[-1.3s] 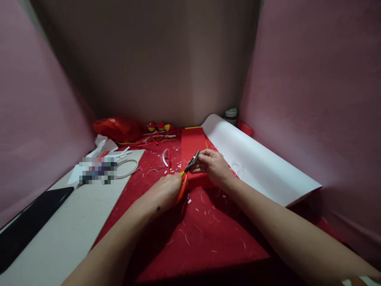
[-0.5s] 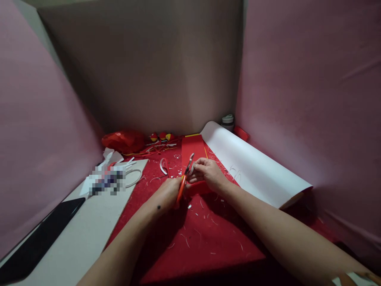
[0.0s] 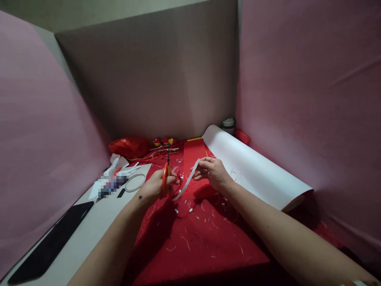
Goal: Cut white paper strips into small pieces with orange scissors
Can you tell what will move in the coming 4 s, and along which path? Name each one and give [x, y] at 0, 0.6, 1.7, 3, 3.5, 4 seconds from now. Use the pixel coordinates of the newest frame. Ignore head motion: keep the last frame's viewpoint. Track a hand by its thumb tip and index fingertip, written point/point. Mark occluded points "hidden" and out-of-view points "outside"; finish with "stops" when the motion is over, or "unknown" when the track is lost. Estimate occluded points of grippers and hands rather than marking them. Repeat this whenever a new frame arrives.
orange-handled scissors: [167, 167] [179, 175] [160, 170] [159, 167] [151, 168] [156, 167]
long white paper strip: [189, 180] [196, 178] [204, 157] [198, 164] [205, 161] [204, 162]
left hand: [180, 176]/[178, 178] [192, 192]/[187, 191] [166, 184]/[166, 180] [172, 176]/[170, 176] [161, 163]/[165, 169] [174, 176]/[169, 174]
right hand: [199, 163]/[199, 164] [206, 155]/[210, 154] [220, 144]/[217, 143] [197, 161]/[193, 162] [200, 160]/[195, 161] [200, 159]/[196, 160]

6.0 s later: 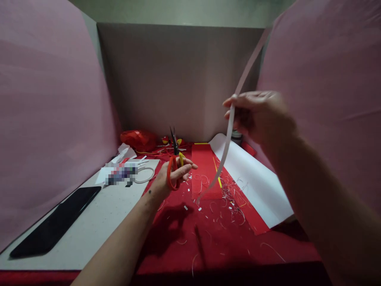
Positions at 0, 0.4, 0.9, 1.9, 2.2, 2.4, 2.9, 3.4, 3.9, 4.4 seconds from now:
orange-handled scissors: [176, 157] [189, 172] [187, 177] [188, 176] [184, 175] stops
long white paper strip: [232, 115] [197, 182] [194, 185] [188, 191] [205, 172] [211, 166] [205, 170] [206, 171] [208, 171] [218, 165]
left hand: [191, 165]/[193, 165] [201, 184]/[198, 188] [194, 191]/[189, 193] [193, 191]/[190, 194] [190, 187]/[185, 191] [191, 186]/[184, 191] [192, 186]/[186, 194] [189, 188]/[191, 193] stops
right hand: [233, 102]/[226, 107] [219, 158]/[217, 157] [226, 156]/[225, 155] [202, 176]/[202, 174] [213, 165]/[212, 165] [217, 161]/[216, 159] [211, 165]/[211, 166] [215, 165]/[215, 164] [215, 165]/[216, 165] [227, 154]/[228, 154]

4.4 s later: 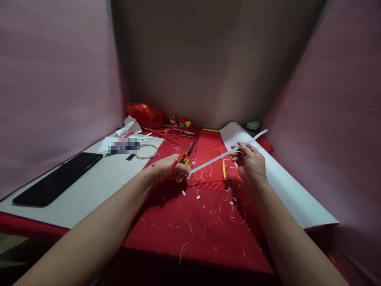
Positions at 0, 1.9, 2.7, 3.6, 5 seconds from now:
orange-handled scissors: [185, 160] [166, 142] [174, 142] [178, 150] [202, 170]
long white paper strip: [226, 154] [231, 146] [226, 153] [174, 194] [212, 166]
left hand: [190, 173]/[189, 179] [179, 149]/[176, 152] [188, 151]/[188, 153] [188, 159]/[185, 164] [198, 192]/[193, 183]
right hand: [239, 145]/[240, 145] [249, 146]/[246, 148] [200, 153]/[197, 158] [222, 157]/[226, 158] [218, 159]/[218, 159]

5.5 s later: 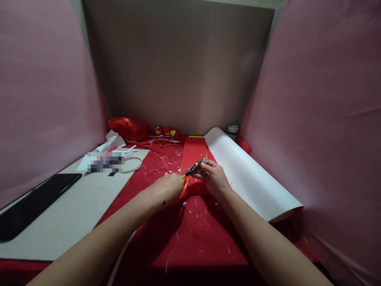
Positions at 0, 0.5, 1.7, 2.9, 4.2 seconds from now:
orange-handled scissors: [186, 177] [185, 176] [185, 171] [174, 164] [176, 168]
long white paper strip: [130, 239] [135, 231] [143, 219] [165, 185] [190, 173]
left hand: [181, 192]/[178, 190] [180, 194]/[179, 194] [182, 187]/[178, 189] [178, 180]/[176, 180] [179, 182]/[181, 183]
right hand: [200, 164]/[203, 165] [200, 164]/[202, 165] [200, 164]/[204, 166] [214, 157]/[217, 157] [207, 159]/[209, 161]

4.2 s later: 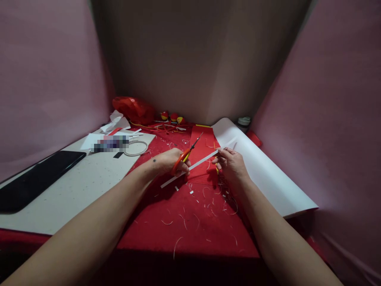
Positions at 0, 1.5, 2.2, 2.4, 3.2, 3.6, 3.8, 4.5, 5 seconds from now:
orange-handled scissors: [185, 156] [174, 131] [166, 137] [181, 147] [192, 144] [182, 140] [170, 135] [190, 164] [191, 165]
long white paper strip: [199, 162] [208, 144] [192, 168] [191, 169] [193, 166] [193, 168] [194, 165] [201, 157] [203, 156]
left hand: [188, 170]/[189, 171] [178, 144]/[178, 142] [176, 148]/[176, 146] [184, 160]/[183, 162] [194, 163]/[196, 156] [192, 156]/[191, 149] [181, 170]/[185, 160] [190, 183]/[183, 185] [187, 180]/[183, 181]
right hand: [218, 149]/[221, 152] [216, 144]/[211, 148] [208, 151]/[210, 152] [209, 152]/[212, 153] [209, 152]/[210, 153] [208, 153]/[209, 155] stops

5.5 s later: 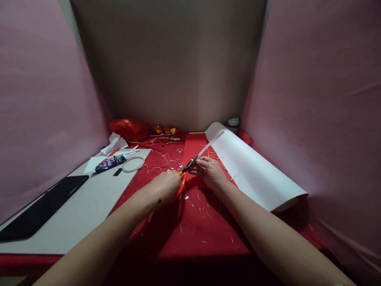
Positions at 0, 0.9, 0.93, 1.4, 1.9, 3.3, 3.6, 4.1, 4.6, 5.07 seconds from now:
left hand: [175, 188]/[177, 189] [176, 185]/[178, 187] [176, 185]/[178, 187] [178, 184]/[177, 186] [178, 188]/[177, 187] [183, 189]/[178, 189] [183, 189]/[178, 190] [183, 191]/[178, 190] stops
right hand: [196, 161]/[198, 161] [197, 161]/[199, 161] [197, 161]/[199, 161] [197, 160]/[200, 160] [201, 156]/[204, 155] [196, 159]/[198, 160] [196, 159]/[198, 160] [199, 157]/[200, 157] [197, 158]/[199, 159] [196, 160]/[196, 161]

